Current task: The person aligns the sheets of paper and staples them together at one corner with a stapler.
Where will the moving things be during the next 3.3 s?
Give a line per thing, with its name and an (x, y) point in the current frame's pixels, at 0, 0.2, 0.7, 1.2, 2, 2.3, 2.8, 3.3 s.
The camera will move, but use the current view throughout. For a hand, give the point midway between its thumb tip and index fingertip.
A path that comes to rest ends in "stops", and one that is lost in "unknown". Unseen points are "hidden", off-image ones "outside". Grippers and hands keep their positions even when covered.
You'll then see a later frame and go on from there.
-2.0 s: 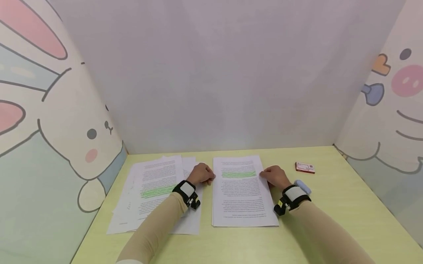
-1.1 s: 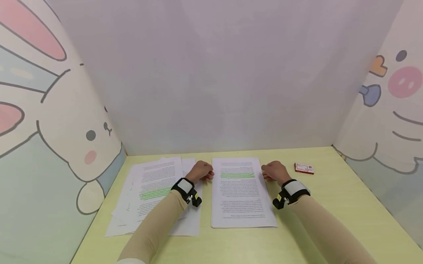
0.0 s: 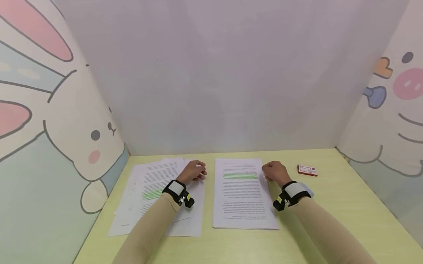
printed sheet with green highlighting: (157, 192) (157, 192) (157, 192) (166, 193) (170, 194) (174, 193) (179, 192) (178, 191)
left hand: (208, 167) (200, 166) (168, 171) (171, 176) (176, 176) unknown
right hand: (266, 170) (263, 167) (257, 168) (252, 166) (252, 167) (250, 168) (247, 169) (232, 167)

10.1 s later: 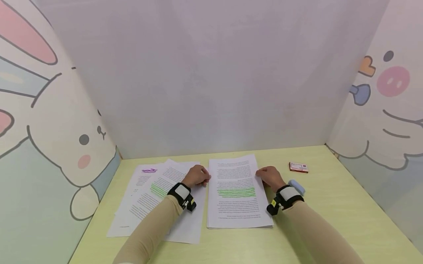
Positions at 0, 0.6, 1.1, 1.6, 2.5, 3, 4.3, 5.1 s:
left hand: (212, 177) (212, 177) (211, 177) (211, 176) (160, 169) (150, 175) (151, 178) (151, 173)
right hand: (259, 173) (261, 173) (261, 176) (260, 177) (219, 171) (202, 183) (202, 184) (194, 180)

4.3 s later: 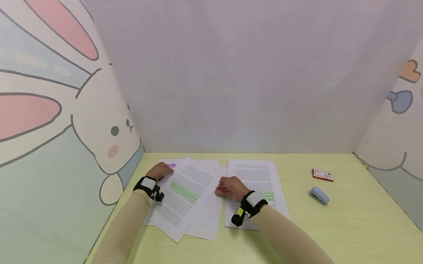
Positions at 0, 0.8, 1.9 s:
printed sheet with green highlighting: (185, 193) (183, 188) (200, 179)
left hand: (172, 172) (172, 168) (183, 164)
right hand: (221, 183) (214, 178) (221, 166)

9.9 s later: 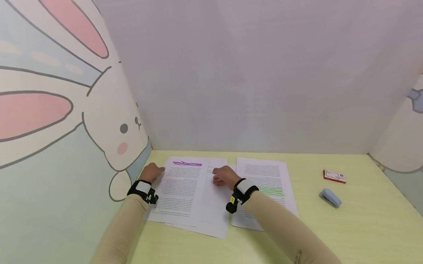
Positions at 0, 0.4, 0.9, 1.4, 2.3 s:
printed sheet with purple scribble: (180, 190) (181, 190) (181, 189) (181, 188) (190, 180)
left hand: (164, 172) (165, 172) (168, 174) (170, 174) (177, 164)
right hand: (217, 171) (211, 174) (208, 175) (204, 179) (217, 173)

